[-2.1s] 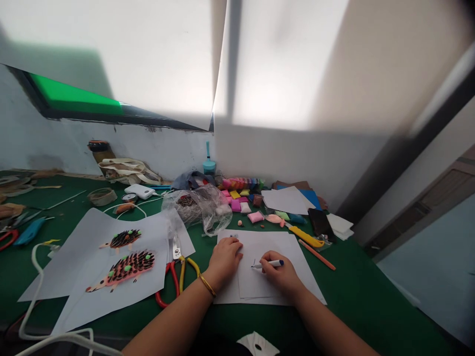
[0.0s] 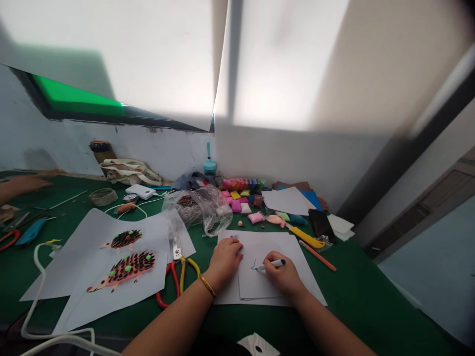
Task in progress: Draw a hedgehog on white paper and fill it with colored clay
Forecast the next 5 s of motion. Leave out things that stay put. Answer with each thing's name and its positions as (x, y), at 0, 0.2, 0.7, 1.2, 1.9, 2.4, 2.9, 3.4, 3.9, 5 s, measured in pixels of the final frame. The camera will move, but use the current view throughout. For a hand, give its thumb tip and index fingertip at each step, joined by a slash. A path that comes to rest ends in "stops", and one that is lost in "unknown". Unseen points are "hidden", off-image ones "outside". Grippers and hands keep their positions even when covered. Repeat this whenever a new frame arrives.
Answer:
white marker with blue end: (271, 264) (272, 264) (272, 263) (270, 264) (270, 263) (274, 261) (273, 262) (272, 262) (272, 262) (278, 255)
right hand: (265, 259)/(264, 266) (266, 259)/(266, 266) (267, 257)/(267, 266) (265, 258)/(263, 266) (265, 258)/(264, 266) (269, 257)/(268, 264) (268, 257)/(267, 265) (267, 257)/(267, 266) (267, 258)/(266, 266) (273, 248)/(270, 256)

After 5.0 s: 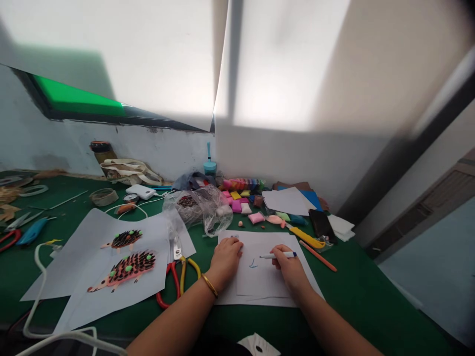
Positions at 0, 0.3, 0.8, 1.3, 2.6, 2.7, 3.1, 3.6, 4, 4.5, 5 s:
right hand: (273, 248)/(270, 256) (272, 246)/(268, 252) (267, 256)/(266, 262) (268, 258)/(267, 265) (264, 253)/(262, 258) stops

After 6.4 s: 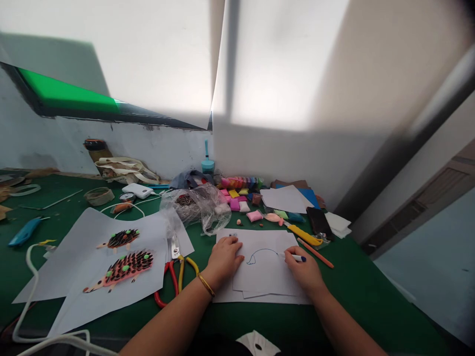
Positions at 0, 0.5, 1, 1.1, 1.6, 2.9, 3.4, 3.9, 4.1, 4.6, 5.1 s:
white marker with blue end: (292, 256) (278, 265) (273, 266) (273, 266) (273, 265) (296, 260) (296, 255) (288, 256) (273, 258) (267, 258) (266, 259)
left hand: (242, 258)/(244, 246) (243, 258)/(243, 246) (242, 258)/(244, 246) (243, 258)/(244, 246) (242, 258)/(244, 246) (242, 258)/(244, 246) (239, 252)/(243, 244) (249, 276)/(244, 247) stops
right hand: (287, 252)/(285, 257) (274, 261)/(271, 261) (268, 262)/(265, 264) (268, 262)/(265, 264) (268, 261)/(265, 265) (291, 255)/(289, 260) (292, 251)/(290, 249) (282, 255)/(280, 253) (268, 254)/(266, 258) (262, 254)/(260, 257) (261, 255)/(259, 258)

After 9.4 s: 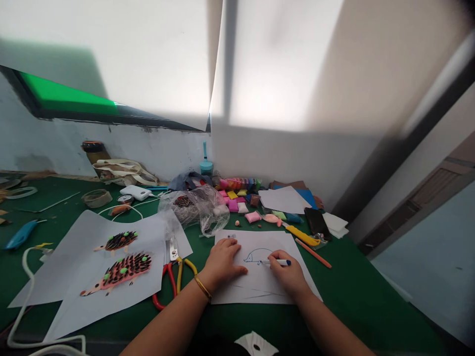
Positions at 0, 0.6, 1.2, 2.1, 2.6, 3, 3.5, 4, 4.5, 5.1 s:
white marker with blue end: (276, 262) (286, 260) (284, 260) (285, 261) (286, 261) (287, 260) (286, 260) (293, 255) stops
right hand: (271, 256)/(269, 262) (280, 255)/(279, 261) (280, 257)/(278, 263) (282, 258)/(279, 264) (282, 257)/(281, 264) (282, 256)/(280, 261) (282, 257)/(281, 264) (289, 249)/(285, 255) (291, 250)/(289, 257) (288, 253)/(287, 259)

